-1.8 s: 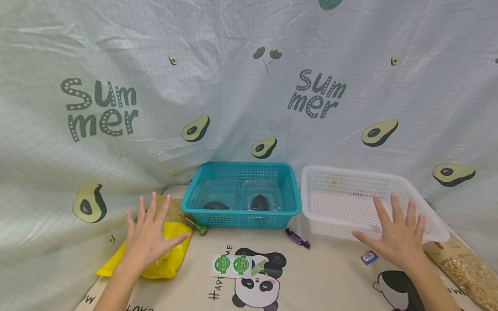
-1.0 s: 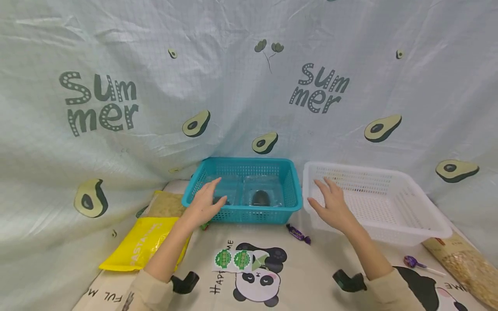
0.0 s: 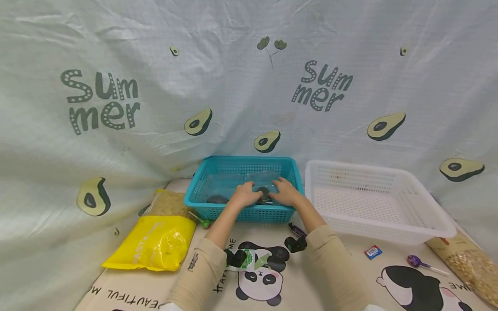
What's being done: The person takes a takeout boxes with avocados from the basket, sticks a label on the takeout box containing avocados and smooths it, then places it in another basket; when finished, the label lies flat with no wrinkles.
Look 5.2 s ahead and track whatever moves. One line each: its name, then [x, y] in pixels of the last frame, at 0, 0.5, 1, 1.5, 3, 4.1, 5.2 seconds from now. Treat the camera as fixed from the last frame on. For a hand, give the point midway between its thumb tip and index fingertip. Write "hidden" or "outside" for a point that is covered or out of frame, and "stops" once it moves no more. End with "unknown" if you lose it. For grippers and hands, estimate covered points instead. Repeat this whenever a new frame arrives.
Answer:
clear takeout box with avocado: [263, 187] [267, 175] [282, 220] [283, 250] stops
round green label: [247, 258] [247, 258] [247, 258] hidden [246, 241] [273, 235] [289, 233]
round green label: [226, 256] [226, 256] [226, 256] [226, 256] [229, 260] [251, 241] [213, 250]
white label backing sheet: [241, 263] [241, 263] [241, 263] [241, 263] [238, 249] [261, 238] [219, 242]
left hand: [255, 188] [255, 174] [263, 223] [264, 256] [244, 247] [238, 238] [211, 242]
right hand: [268, 186] [277, 172] [300, 219] [298, 248] [274, 244] [279, 234] [293, 234]

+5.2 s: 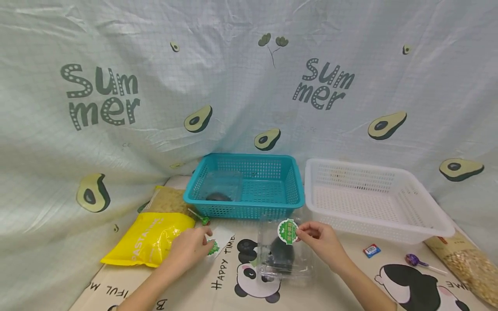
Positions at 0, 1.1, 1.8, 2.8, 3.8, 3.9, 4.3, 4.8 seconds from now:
clear takeout box with avocado: [285, 251] [285, 251] [285, 251] [285, 246] [338, 184] [338, 187] [336, 197] [333, 196]
round green label: [288, 232] [285, 236] [286, 244] [286, 240] [339, 175] [338, 179] [334, 192] [333, 192]
left hand: [211, 239] [276, 232] [281, 251] [267, 252] [324, 186] [324, 190] [321, 208] [297, 196]
right hand: [292, 232] [289, 233] [281, 243] [299, 257] [349, 185] [348, 188] [342, 199] [321, 186]

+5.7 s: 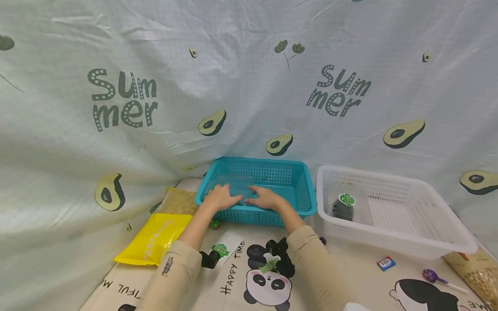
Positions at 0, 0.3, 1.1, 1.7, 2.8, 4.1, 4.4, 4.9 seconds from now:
clear takeout box with avocado: [237, 190] [241, 190] [273, 189] [291, 250] [286, 256] stops
round green label: [220, 251] [220, 251] [220, 251] [220, 251] [221, 248] [238, 246] [261, 248] [272, 242]
white label backing sheet: [226, 245] [226, 245] [226, 245] [226, 245] [230, 242] [242, 241] [263, 241] [271, 240]
left hand: [232, 190] [235, 194] [259, 204] [271, 270] [227, 238] [240, 238] [261, 237] [256, 236]
right hand: [244, 193] [247, 193] [285, 190] [307, 259] [311, 254] [282, 246] [266, 244] [276, 238]

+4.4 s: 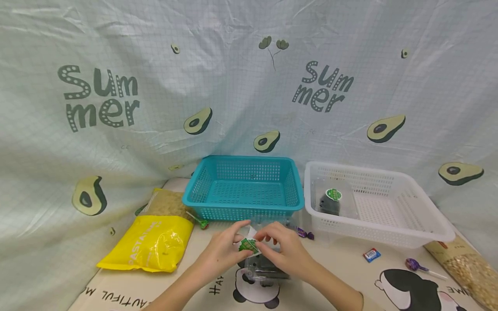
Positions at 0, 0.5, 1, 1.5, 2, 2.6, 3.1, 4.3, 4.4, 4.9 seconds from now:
clear takeout box with avocado: [272, 257] [272, 257] [272, 257] [272, 257] [272, 257] [272, 257] [272, 257] [272, 257] [272, 252] [281, 249]
round green label: [248, 246] [259, 240] [266, 237] [273, 238] [275, 237] [273, 234] [274, 239] [274, 239] [274, 240] [282, 239]
white label backing sheet: [249, 240] [257, 239] [240, 233] [217, 247] [231, 244] [213, 247] stops
left hand: [248, 235] [242, 234] [223, 231] [194, 246] [230, 236] [265, 228] [265, 232] [249, 251] [249, 255] [261, 264]
right hand: [252, 243] [263, 236] [270, 235] [278, 238] [279, 238] [278, 234] [280, 237] [287, 252] [288, 255] [296, 263]

